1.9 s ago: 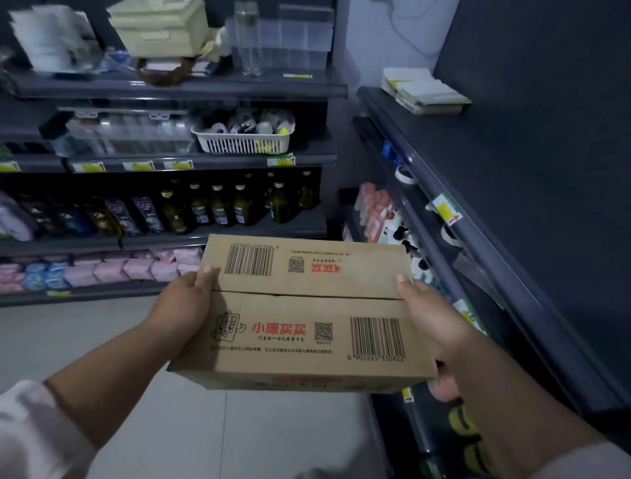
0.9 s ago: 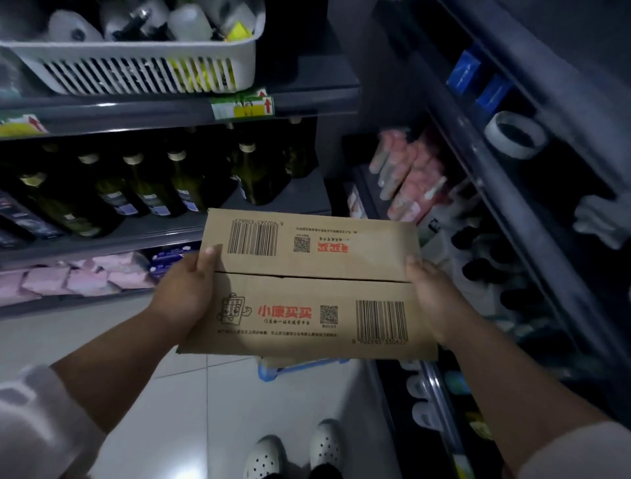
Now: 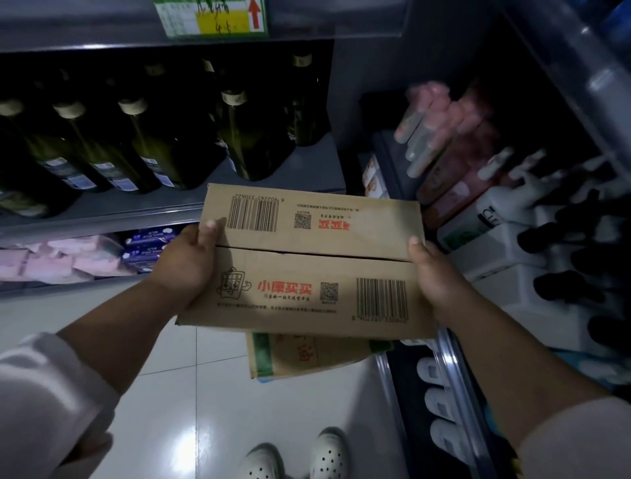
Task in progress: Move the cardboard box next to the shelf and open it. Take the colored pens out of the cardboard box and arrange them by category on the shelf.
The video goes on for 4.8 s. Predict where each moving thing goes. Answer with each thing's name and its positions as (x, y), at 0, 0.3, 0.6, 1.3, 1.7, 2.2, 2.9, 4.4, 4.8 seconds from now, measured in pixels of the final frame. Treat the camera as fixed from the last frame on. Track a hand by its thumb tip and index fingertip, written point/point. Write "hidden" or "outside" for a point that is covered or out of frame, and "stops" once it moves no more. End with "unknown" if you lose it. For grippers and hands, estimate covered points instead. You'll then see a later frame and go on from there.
brown cardboard box: (310, 260) (315, 260) (317, 263) (314, 267) (312, 281) (313, 282) (311, 276) (316, 273) (310, 271)
left hand: (210, 214)/(210, 227) (205, 215)/(190, 217) (196, 296)/(204, 267) (228, 346)/(236, 331) (266, 288)/(257, 265) (287, 208)/(275, 165) (285, 238)/(287, 171) (200, 281)/(192, 219) (269, 277)/(273, 221)
right hand: (413, 233)/(401, 237) (432, 233)/(421, 235) (452, 307)/(426, 286) (380, 364)/(389, 349) (364, 281)/(367, 259) (364, 208)/(376, 177) (375, 242)/(401, 184) (346, 281)/(364, 244) (353, 273)/(373, 237)

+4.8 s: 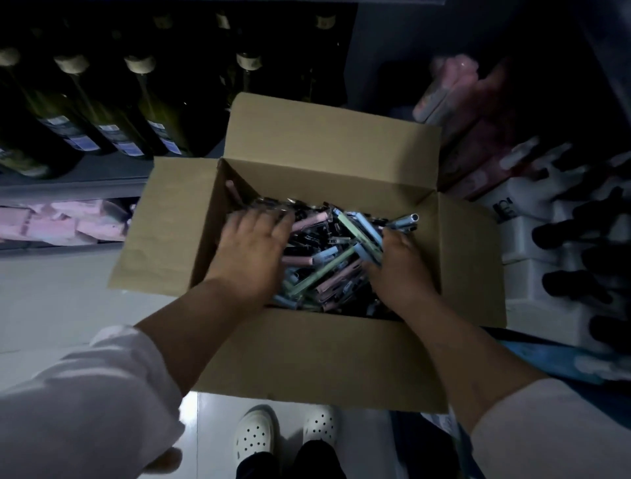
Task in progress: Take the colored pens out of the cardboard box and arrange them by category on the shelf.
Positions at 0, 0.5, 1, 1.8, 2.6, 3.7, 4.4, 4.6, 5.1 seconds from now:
light blue pen: (365, 255) (360, 253) (380, 236) hidden hidden hidden hidden hidden hidden
light green pen: (357, 234) (351, 234) (378, 211) hidden hidden hidden hidden hidden hidden
pink pen: (307, 222) (308, 231) (299, 218) (568, 58) hidden hidden hidden hidden hidden
pink pen: (296, 261) (302, 252) (295, 241) hidden hidden hidden hidden hidden hidden
left hand: (281, 258)/(288, 200) (298, 259)/(289, 226) (296, 244)/(289, 238) unknown
right hand: (364, 258)/(386, 223) (344, 268)/(367, 239) (360, 237)/(370, 227) unknown

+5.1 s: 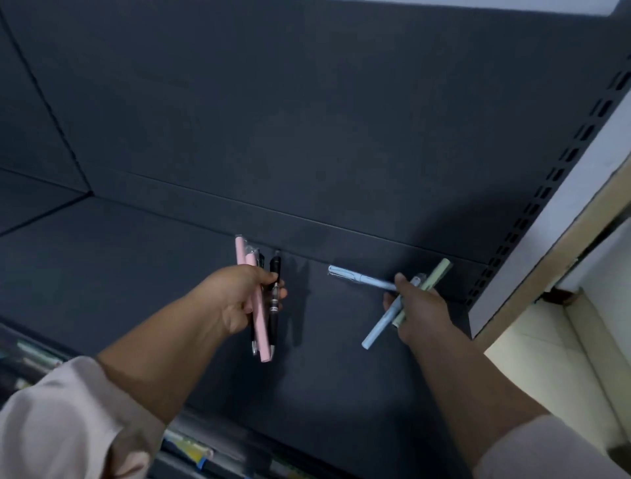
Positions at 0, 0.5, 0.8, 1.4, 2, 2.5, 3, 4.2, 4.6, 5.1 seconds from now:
light blue pen: (391, 312) (398, 316) (384, 303) (362, 286) stops
light green pen: (424, 290) (422, 293) (391, 268) (388, 250) (372, 300) (361, 300) stops
pink pen: (244, 272) (269, 264) (267, 261) (265, 258) (281, 263) (290, 264) (305, 267) (347, 328) (354, 315) (362, 318)
pink pen: (258, 308) (276, 300) (274, 296) (272, 292) (286, 297) (291, 303) (296, 312) (308, 320) (316, 328) (348, 343)
bunch of black pens: (273, 299) (285, 284) (280, 277) (281, 268) (299, 274) (305, 280) (318, 292) (400, 347) (396, 320) (437, 377)
left hand: (275, 282)/(279, 280) (295, 280)/(299, 279) (294, 278)/(297, 276) (292, 273)/(294, 271) (308, 280)/(307, 275) (318, 283)/(317, 272) (330, 282)/(331, 282) (301, 314)/(298, 311) (322, 317)/(320, 323) (339, 336)/(346, 321)
right hand: (394, 276)/(402, 282) (404, 291)/(405, 287) (373, 275)/(370, 269) (373, 244)/(371, 257) (392, 292)/(396, 295) (344, 283)/(345, 282) (339, 271)/(345, 273) (349, 339)/(368, 331) (364, 314)/(381, 312) (377, 317)/(384, 322)

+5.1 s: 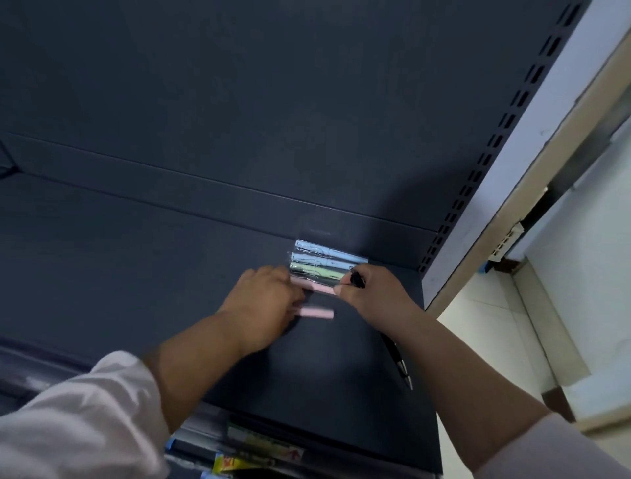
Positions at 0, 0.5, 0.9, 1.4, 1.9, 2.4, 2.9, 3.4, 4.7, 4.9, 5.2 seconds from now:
pink pen: (319, 287) (297, 278) (297, 278) (297, 278) (297, 278) (297, 278) (297, 278) hidden hidden hidden hidden
pink pen: (306, 312) (325, 302) (298, 290) (298, 290) (298, 290) (298, 290) (298, 290) hidden hidden hidden hidden
bunch of black pens: (385, 334) (378, 333) (314, 299) (51, 260) outside (134, 199) (139, 194) (19, 203) hidden hidden hidden
left hand: (297, 306)/(304, 291) (295, 286)/(292, 262) (324, 303)/(319, 314) (155, 261)/(148, 260) (54, 229)/(48, 226) (139, 228)/(152, 208) (135, 228)/(144, 209) outside outside outside outside
right hand: (334, 286)/(341, 290) (343, 281)/(342, 284) (302, 240)/(297, 238) (159, 278)/(160, 264) (121, 263)/(131, 258) (190, 225)/(208, 210) (178, 221)/(187, 208) outside outside outside outside

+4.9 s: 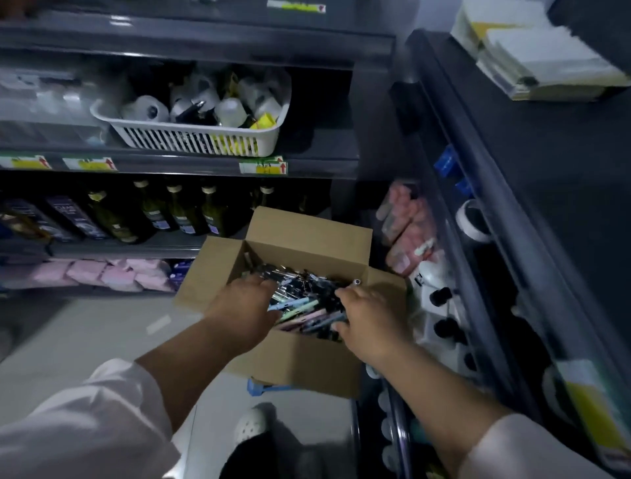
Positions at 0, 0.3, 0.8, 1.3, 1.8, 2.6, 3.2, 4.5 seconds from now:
pair of blue and green pens: hidden hidden (294, 301) (288, 300) (279, 254) (328, 264) outside hidden
bunch of clear pens with black grips: hidden hidden hidden (310, 296) (331, 256) (429, 286) hidden hidden
left hand: (280, 307)/(275, 280) (286, 299)/(283, 272) (285, 307)/(283, 278) (280, 298)/(285, 284) (284, 268)/(281, 265) (372, 289)/(366, 289) unknown
right hand: (333, 318)/(335, 288) (323, 298)/(328, 277) (306, 308)/(318, 273) (306, 302)/(309, 296) (322, 267)/(322, 262) (398, 275)/(394, 266) outside unknown

